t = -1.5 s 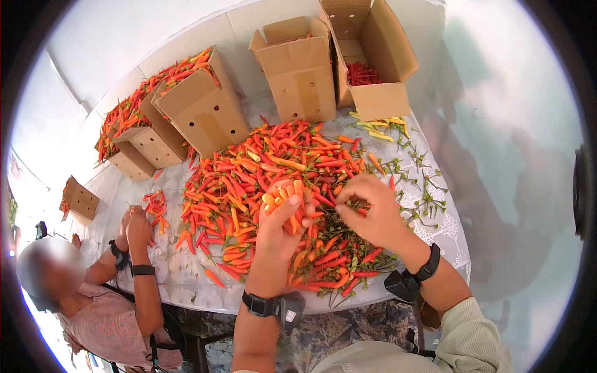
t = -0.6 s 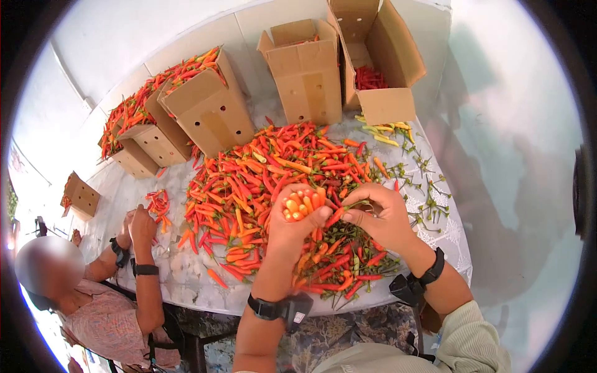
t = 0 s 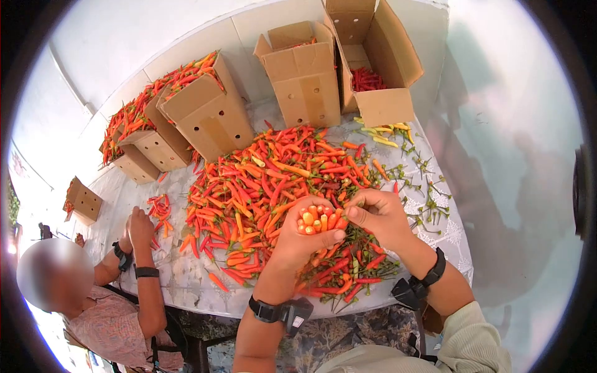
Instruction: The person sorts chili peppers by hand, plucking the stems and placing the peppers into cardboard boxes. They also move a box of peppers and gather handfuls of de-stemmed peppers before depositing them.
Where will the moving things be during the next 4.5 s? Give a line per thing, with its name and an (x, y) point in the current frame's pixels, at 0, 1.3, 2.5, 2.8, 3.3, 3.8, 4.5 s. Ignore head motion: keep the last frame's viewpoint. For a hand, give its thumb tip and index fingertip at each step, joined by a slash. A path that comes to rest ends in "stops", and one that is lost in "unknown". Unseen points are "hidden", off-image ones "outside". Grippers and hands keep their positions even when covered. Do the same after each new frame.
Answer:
handful of de-stemmed chilies: (318, 220) (276, 208) (281, 207) (278, 205) (296, 208) (307, 211) (317, 221)
small orange chili pepper: hidden hidden (331, 238) (345, 195) (341, 198) (330, 212) (339, 226)
left hand: (343, 233)/(329, 211) (295, 215)/(280, 187) (302, 208)/(287, 189) (300, 206)/(286, 189) (324, 213)/(305, 193) (335, 220)/(316, 194) (341, 237)/(331, 210)
right hand: (347, 210)/(348, 215) (326, 254)/(325, 237) (332, 246)/(338, 232) (350, 200)/(361, 196) (348, 199)/(346, 191) (336, 219)/(336, 208) (342, 219)/(345, 218)

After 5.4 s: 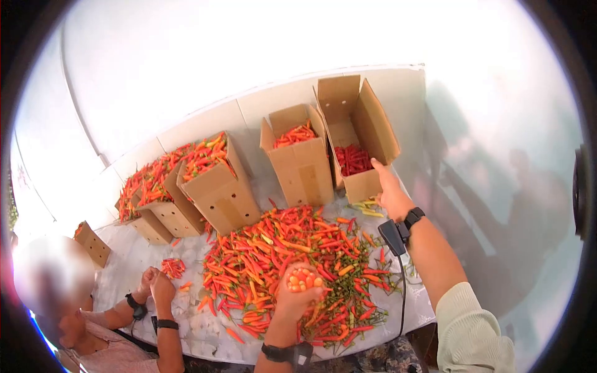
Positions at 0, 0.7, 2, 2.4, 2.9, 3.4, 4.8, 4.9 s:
large open cardboard box of red chilies: (357, 140) (349, 115) (355, 175) (367, 174) (392, 156) (417, 161) stops
handful of de-stemmed chilies: (303, 281) (306, 281) (305, 282) (300, 281) (302, 280) (300, 141) (309, 193) (300, 184)
left hand: (321, 289)/(308, 270) (322, 289)/(312, 271) (323, 293)/(313, 272) (318, 290)/(306, 268) (319, 286)/(308, 268) (306, 155)/(303, 142) (311, 197)/(308, 186) (303, 189)/(300, 180)
right hand: (373, 166)/(376, 174) (369, 178)/(384, 170) (367, 250)/(394, 236) (376, 244)/(402, 232) (400, 221)/(420, 211) (410, 227)/(423, 219) stops

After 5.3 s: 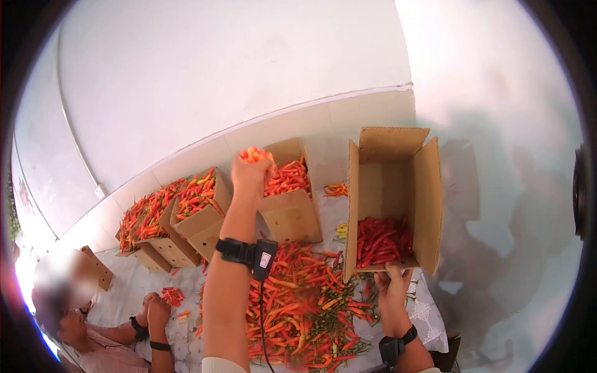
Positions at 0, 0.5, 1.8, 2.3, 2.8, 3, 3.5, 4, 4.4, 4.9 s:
large open cardboard box of red chilies: (392, 207) (397, 198) (338, 177) (337, 184) (339, 178) (341, 168) (342, 166) (342, 174) (341, 183) (341, 183)
left hand: (269, 160)/(258, 151) (285, 173)/(269, 145) (280, 348)/(266, 338) (292, 347)/(283, 337) (292, 343)/(287, 339) (293, 342)/(288, 340) (270, 243)/(256, 219) (275, 222)/(255, 200) (267, 309)/(266, 309) (293, 307)/(290, 303)
right hand: (390, 264)/(403, 257) (394, 260)/(407, 254) (350, 195)/(354, 199) (348, 188)/(357, 195) (349, 195)/(351, 198) (350, 194)/(352, 196) (352, 195)/(355, 197) (361, 204)/(360, 209) (329, 283)/(328, 274) (322, 304)/(319, 297)

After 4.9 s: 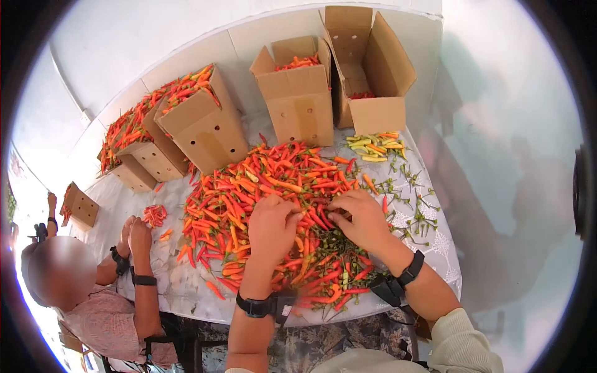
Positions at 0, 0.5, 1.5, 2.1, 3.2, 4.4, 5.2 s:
yellow-orange chili pepper: hidden (303, 215) (309, 219) (313, 218) (324, 231) (263, 211) hidden
left hand: (299, 217)/(295, 211) (304, 223)/(300, 213) (310, 222)/(307, 217) (314, 224)/(310, 215) (324, 237)/(323, 229) (269, 203)/(276, 216) (218, 196)/(216, 183)
right hand: (336, 216)/(334, 205) (318, 217)/(314, 209) (325, 221)/(327, 217) (324, 221)/(326, 215) (328, 223)/(331, 225) (333, 227)/(337, 217) (331, 301)/(321, 239)

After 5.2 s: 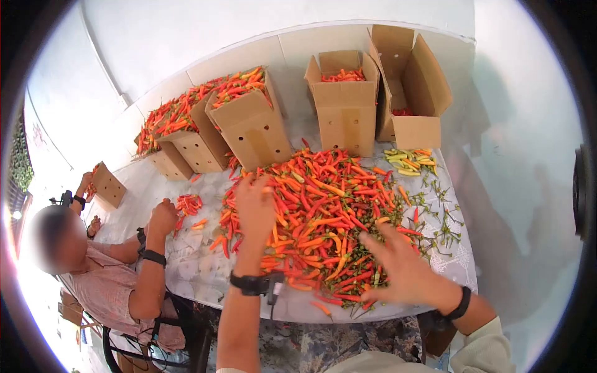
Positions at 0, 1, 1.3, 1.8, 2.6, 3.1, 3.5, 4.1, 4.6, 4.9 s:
heap of red and orange chilies: (312, 216) (296, 218) (297, 214) (298, 214) (312, 216) (299, 206) (296, 211) (277, 208) (282, 207) (287, 207)
left hand: (266, 190)/(265, 178) (224, 207)/(216, 196) (318, 244)/(305, 197) (304, 252)/(309, 220) (359, 308)/(365, 278) (273, 248)/(276, 229) (342, 148)/(330, 122) (301, 199)/(297, 183) (263, 211)/(258, 198) (322, 208)/(319, 193)
right hand: (367, 295)/(365, 236) (373, 268)/(376, 221) (380, 295)/(381, 242) (364, 235)/(373, 198) (376, 234)/(387, 194) (377, 222)/(386, 202) (376, 223)/(385, 198) (359, 246)/(362, 210) (382, 221)/(385, 211) (380, 225)/(381, 218)

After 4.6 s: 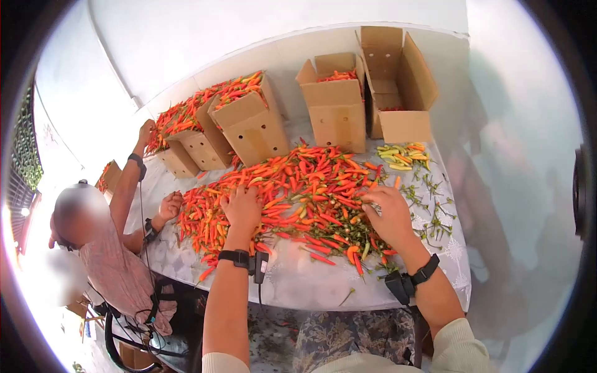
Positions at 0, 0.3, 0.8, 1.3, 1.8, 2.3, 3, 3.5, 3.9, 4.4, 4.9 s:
curved orange chili pepper: (353, 253) (353, 253) (353, 241) (344, 203) hidden hidden hidden hidden hidden hidden hidden
left hand: (258, 202)/(254, 190) (308, 196)/(305, 182) (330, 198)/(327, 197) (325, 191)/(323, 191) (324, 188)/(321, 185) (353, 216)/(349, 207) (334, 209)/(334, 206) (307, 195)/(305, 199) (333, 207)/(325, 202) (301, 198)/(297, 198) (317, 202)/(318, 203)
right hand: (365, 209)/(368, 199) (365, 214)/(364, 207) (358, 258)/(368, 249) (359, 218)/(361, 213) (370, 195)/(368, 188) (359, 210)/(361, 206) (366, 198)/(367, 198) (377, 199)/(373, 191) (358, 214)/(359, 202) (337, 185)/(327, 181) (346, 194)/(341, 186)

